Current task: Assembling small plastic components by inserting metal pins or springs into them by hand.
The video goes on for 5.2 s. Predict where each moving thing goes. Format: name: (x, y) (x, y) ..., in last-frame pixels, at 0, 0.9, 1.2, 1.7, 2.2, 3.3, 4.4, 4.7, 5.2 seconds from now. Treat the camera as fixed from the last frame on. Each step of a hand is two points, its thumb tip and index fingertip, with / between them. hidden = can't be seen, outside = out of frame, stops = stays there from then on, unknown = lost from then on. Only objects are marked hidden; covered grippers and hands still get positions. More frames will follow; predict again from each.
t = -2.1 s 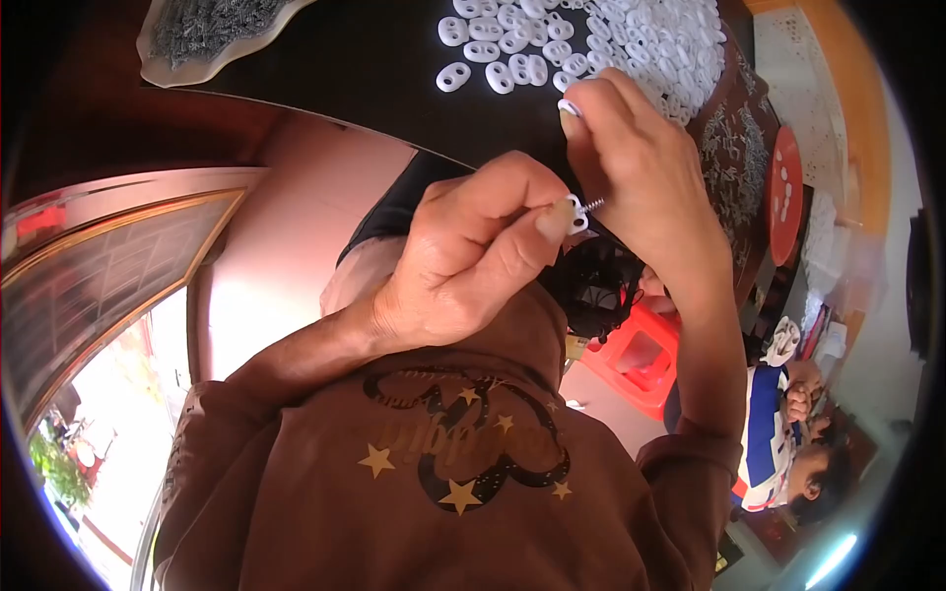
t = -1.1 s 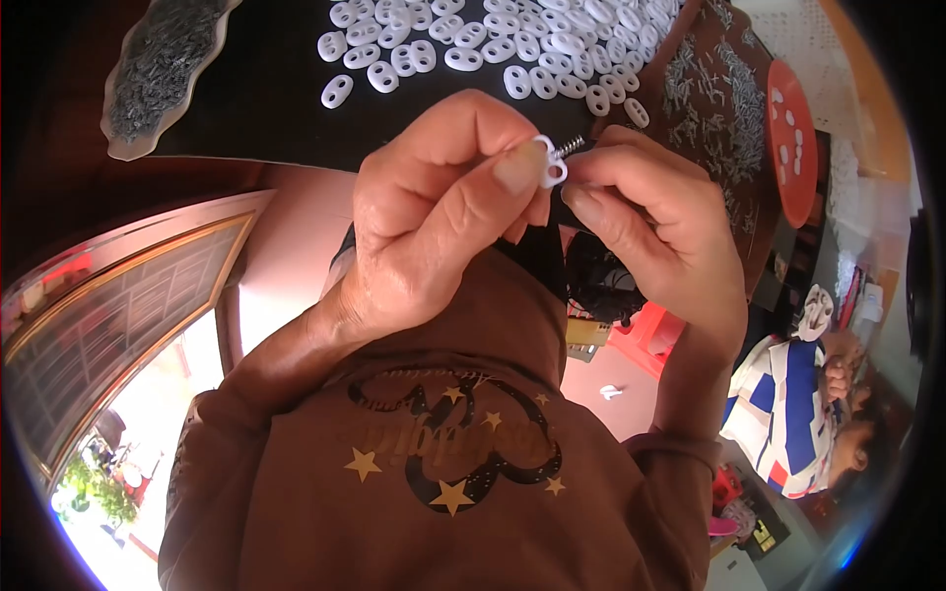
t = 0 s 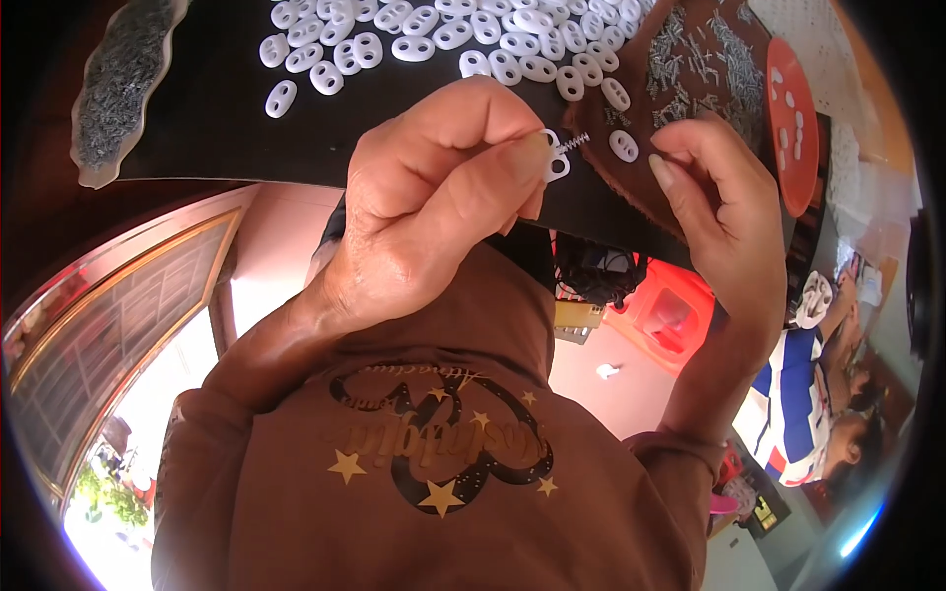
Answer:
white plastic cord-lock plunger: (554, 155) (559, 174) (556, 178) (550, 174) (530, 177) (518, 201) (514, 224) (691, 163) (809, 132)
small metal coil spring: (575, 142) (586, 164) (581, 169) (566, 168) hidden hidden hidden hidden hidden
white oval two-hole cord-lock shell: (624, 145) (619, 155) (611, 162) (581, 158) (565, 164) (532, 183) (521, 216) (694, 158) (810, 129)
left hand: (515, 151)/(529, 173) (535, 170)/(549, 187) (533, 176)/(542, 195) (525, 175)/(534, 194) (516, 175)/(529, 198) (495, 166)/(521, 194) (480, 204)/(497, 237) (526, 223)/(530, 267) (566, 220)/(535, 237)
right hand: (663, 165)/(668, 143) (630, 139)/(616, 137) (622, 144)/(606, 145) (587, 141)/(581, 149) (574, 138)/(555, 149) (526, 182)/(513, 139) (499, 211)/(502, 182) (544, 229)/(557, 236) (809, 133)/(797, 142)

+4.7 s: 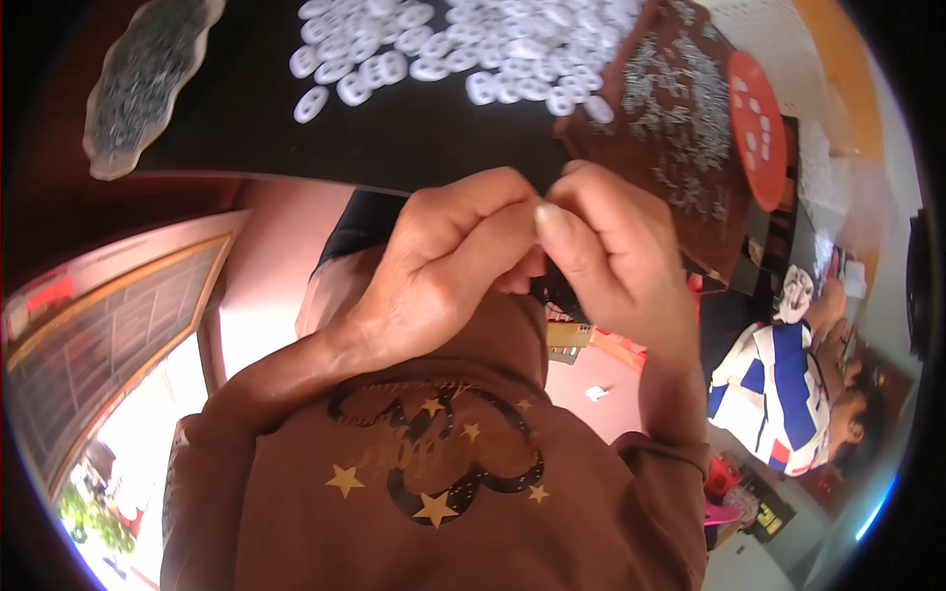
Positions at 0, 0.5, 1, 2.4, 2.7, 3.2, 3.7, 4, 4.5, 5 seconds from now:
white plastic cord-lock plunger: (665, 160) (772, 129) hidden hidden hidden hidden hidden hidden hidden hidden
white oval two-hole cord-lock shell: (667, 155) (772, 126) hidden hidden hidden hidden hidden hidden hidden hidden
white plastic cord-lock plunger: hidden hidden hidden hidden hidden hidden outside (427, 3) (489, 25) hidden
left hand: (533, 210)/(537, 250) (565, 209)/(538, 226) (567, 217)/(538, 232) (532, 243)/(496, 249) (527, 245)/(485, 251) (523, 240)/(485, 253) (522, 237)/(485, 247) (521, 243)/(483, 248) (520, 214)/(493, 229) (516, 199)/(515, 224)
right hand: (549, 213)/(558, 223) (771, 129)/(761, 140) (582, 107)/(572, 81) (507, 44)/(499, 33) (494, 93)/(498, 64) (489, 9)/outside outside (454, 7)/outside (509, 39)/(518, 33) (551, 202)/(570, 211)

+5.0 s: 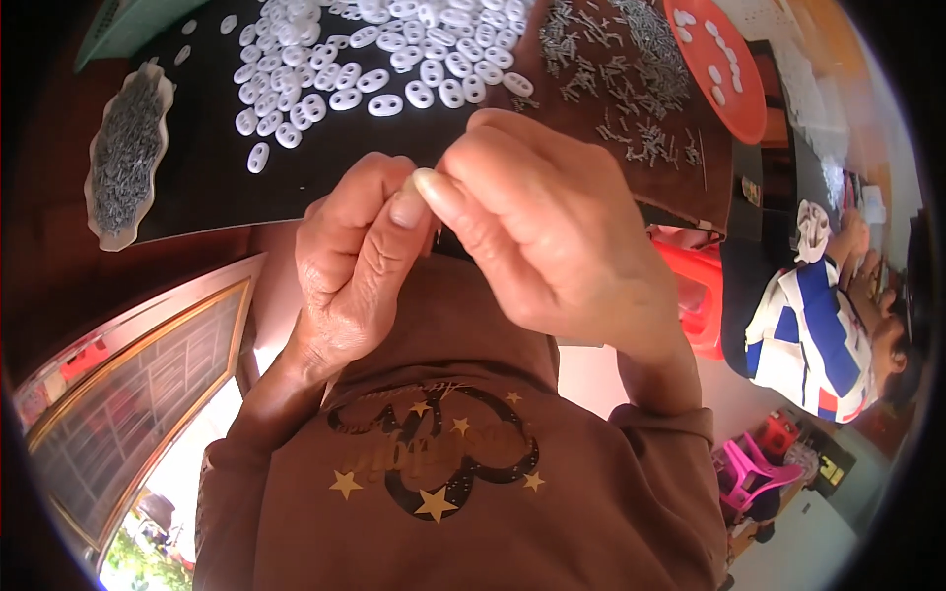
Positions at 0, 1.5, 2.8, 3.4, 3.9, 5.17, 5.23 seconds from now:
white plastic cord-lock plunger: hidden (482, 202) (453, 173) (434, 195) (415, 179) (431, 195) (432, 194)
small metal coil spring: hidden (679, 159) (486, 155) hidden hidden (447, 182) (454, 176)
left hand: (416, 195)/(433, 218) (473, 208)/(475, 220) (426, 173)/(457, 199) (416, 191)/(446, 212) (397, 177)/(434, 191) (417, 193)/(445, 214) (415, 192)/(444, 213)
right hand: (443, 189)/(467, 192) (689, 172)/(691, 169) (517, 160)/(512, 153) (463, 195)/(481, 188) (463, 155)/(465, 162) (454, 166)/(464, 164) (456, 164)/(468, 163)

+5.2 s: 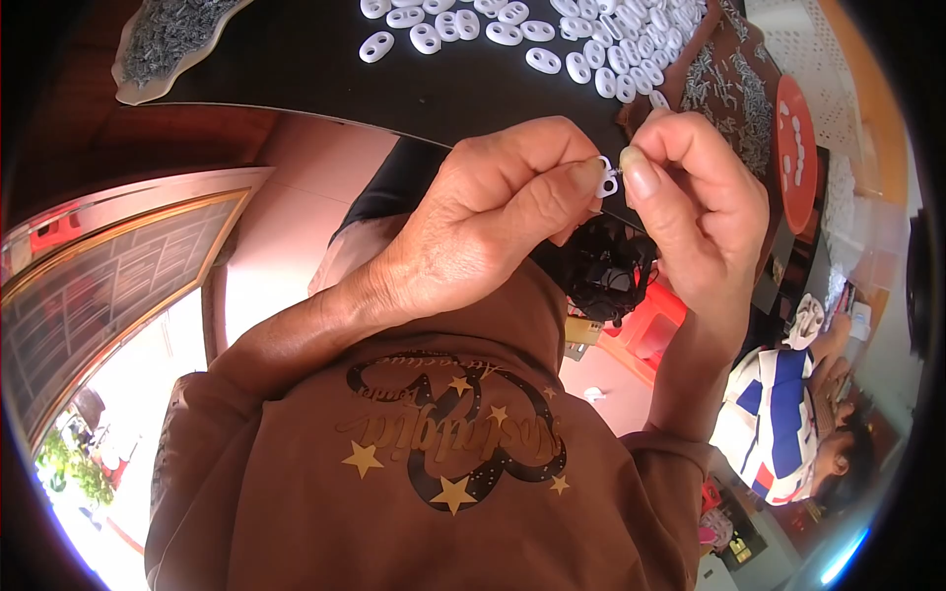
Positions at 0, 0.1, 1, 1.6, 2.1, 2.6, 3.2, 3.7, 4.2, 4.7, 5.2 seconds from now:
white plastic cord-lock plunger: (605, 177) (605, 177) (603, 177) (600, 179) (591, 178) (579, 184) (574, 191) (583, 176) (592, 156) (564, 150) (515, 127)
small metal coil spring: (618, 171) (628, 170) (617, 169) (613, 171) (603, 170) (595, 177) (586, 186) (585, 172) (583, 157) (582, 143) (533, 115)
left hand: (594, 170)/(599, 201) (592, 167)/(598, 199) (586, 170)/(599, 196) (586, 176)/(596, 200) (577, 173)/(586, 201) (566, 180)/(576, 210) (557, 185)/(569, 218) (568, 167)/(579, 200) (574, 150)/(590, 179) (542, 148)/(559, 175) (493, 123)/(516, 151)
right hand: (634, 161)/(642, 164) (637, 161)/(645, 165) (626, 162)/(636, 168) (624, 160)/(633, 167) (623, 152)/(616, 158) (601, 160)/(604, 177) (607, 176)/(608, 185) (598, 159)/(615, 164) (603, 139)/(602, 148) (610, 70)/(611, 78) (567, 68)/(571, 43)

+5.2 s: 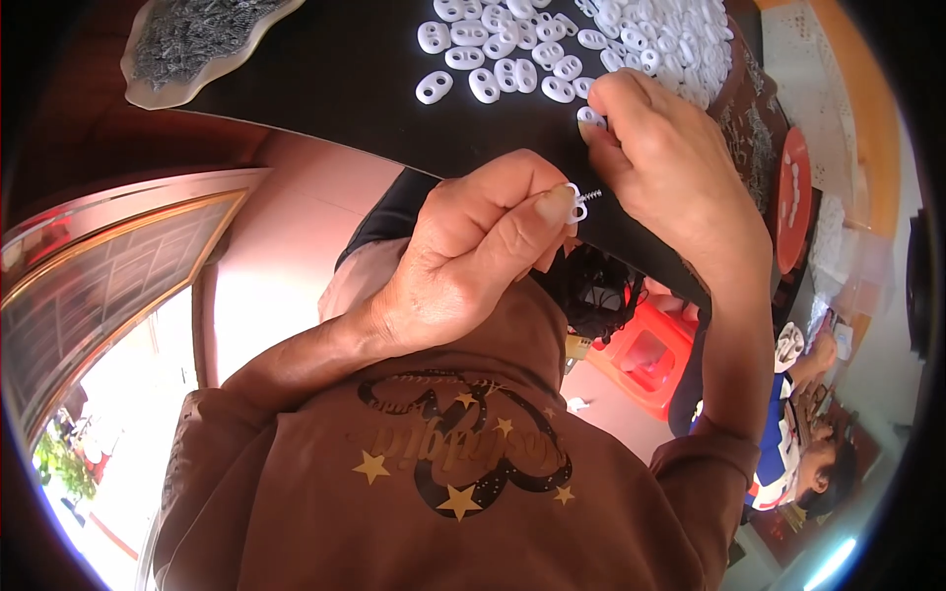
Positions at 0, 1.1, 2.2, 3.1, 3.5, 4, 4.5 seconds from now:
white plastic cord-lock plunger: (573, 204) (632, 121) (632, 159) (646, 184) (644, 176) (647, 169) (642, 163)
small metal coil spring: (591, 195) (653, 109) (650, 149) (662, 181) (656, 173) hidden hidden
white oval two-hole cord-lock shell: (591, 118) hidden hidden (678, 176) (669, 173) (661, 166) (654, 151)
left hand: (557, 201)/(568, 223) (601, 103)/(620, 145) (606, 140)/(626, 180) (635, 177)/(632, 207) (634, 171)/(630, 198) (636, 167)/(634, 193) (633, 160)/(634, 188)
right hand: (608, 130)/(617, 109) (637, 108)/(640, 92) (653, 188)/(643, 176) (694, 167)/(684, 183) (683, 163)/(676, 183) (674, 154)/(668, 176) (649, 160)/(664, 138)

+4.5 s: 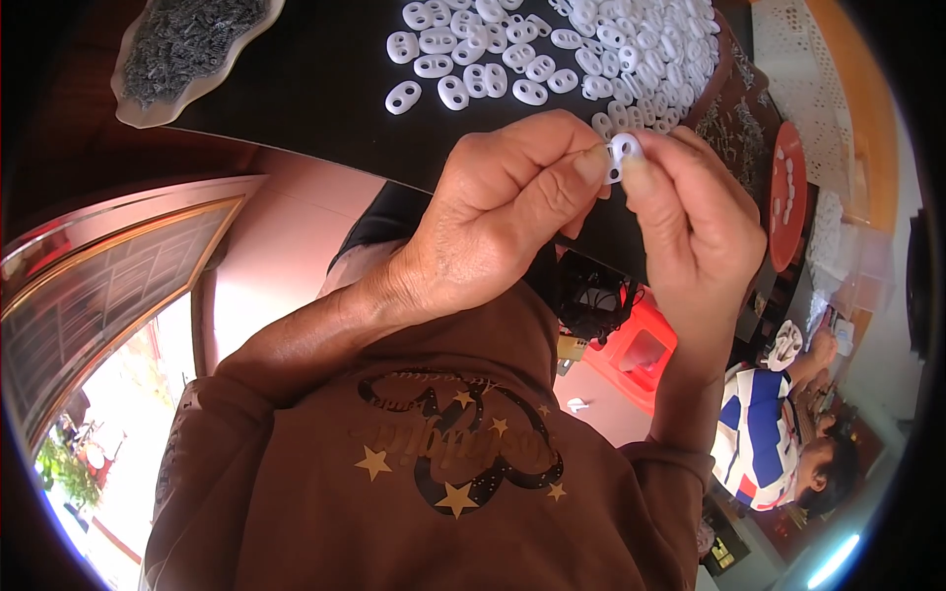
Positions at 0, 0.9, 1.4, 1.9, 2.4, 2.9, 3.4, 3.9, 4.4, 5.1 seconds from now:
white plastic cord-lock plunger: (612, 165) (610, 176) (608, 192) (618, 209) (618, 221) (617, 233) hidden hidden hidden hidden
white oval two-hole cord-lock shell: (625, 152) (624, 158) (621, 174) (626, 202) (625, 216) (623, 230) hidden hidden hidden hidden
left hand: (600, 163)/(605, 191) (600, 141)/(615, 191) (602, 152)/(612, 183) (609, 174)/(603, 211) (610, 180)/(584, 218) (623, 190)/(597, 231) (629, 218)/(577, 235) (614, 259)/(572, 269) (610, 271)/(570, 273) (607, 273)/(570, 274)
right hand: (619, 162)/(636, 139) (605, 182)/(616, 132) (599, 185)/(615, 143) (593, 210)/(620, 194) (598, 207)/(618, 198) (649, 201)/(633, 217) (810, 198)/(793, 217) (672, 126)/(671, 105) (611, 62)/(609, 46) (604, 45)/(616, 38)

